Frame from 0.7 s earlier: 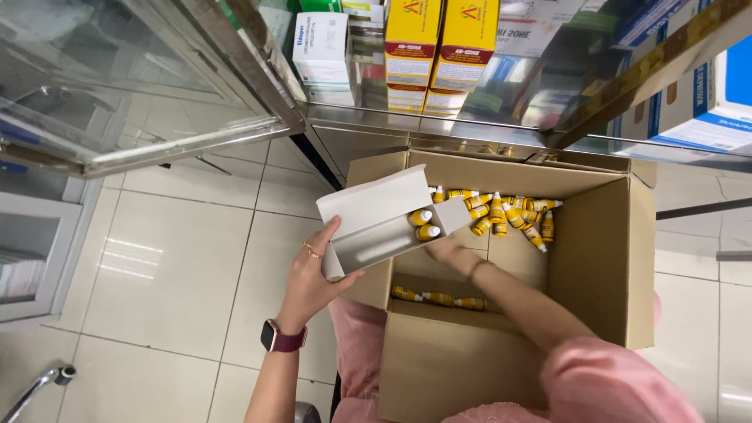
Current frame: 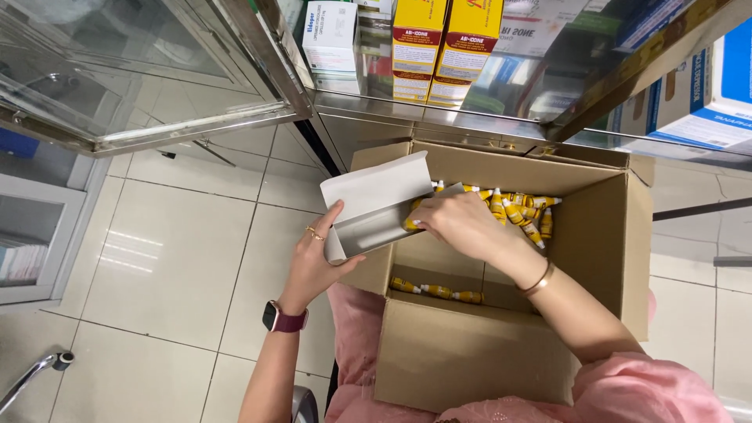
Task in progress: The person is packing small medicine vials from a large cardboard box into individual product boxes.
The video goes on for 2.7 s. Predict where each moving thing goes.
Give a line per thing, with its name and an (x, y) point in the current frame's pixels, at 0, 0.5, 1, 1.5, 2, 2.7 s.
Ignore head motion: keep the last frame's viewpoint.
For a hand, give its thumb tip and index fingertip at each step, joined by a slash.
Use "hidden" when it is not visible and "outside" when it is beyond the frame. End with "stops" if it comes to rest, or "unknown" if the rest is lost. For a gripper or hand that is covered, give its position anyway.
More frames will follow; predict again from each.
yellow vial with white cap: hidden hidden hidden (460, 224) (412, 211) (405, 215)
right hand: (422, 226)/(416, 219) (479, 156)/(470, 165) (432, 211)/(433, 208) (468, 225)/(474, 220) (428, 210)/(425, 200) (472, 197)/(477, 196)

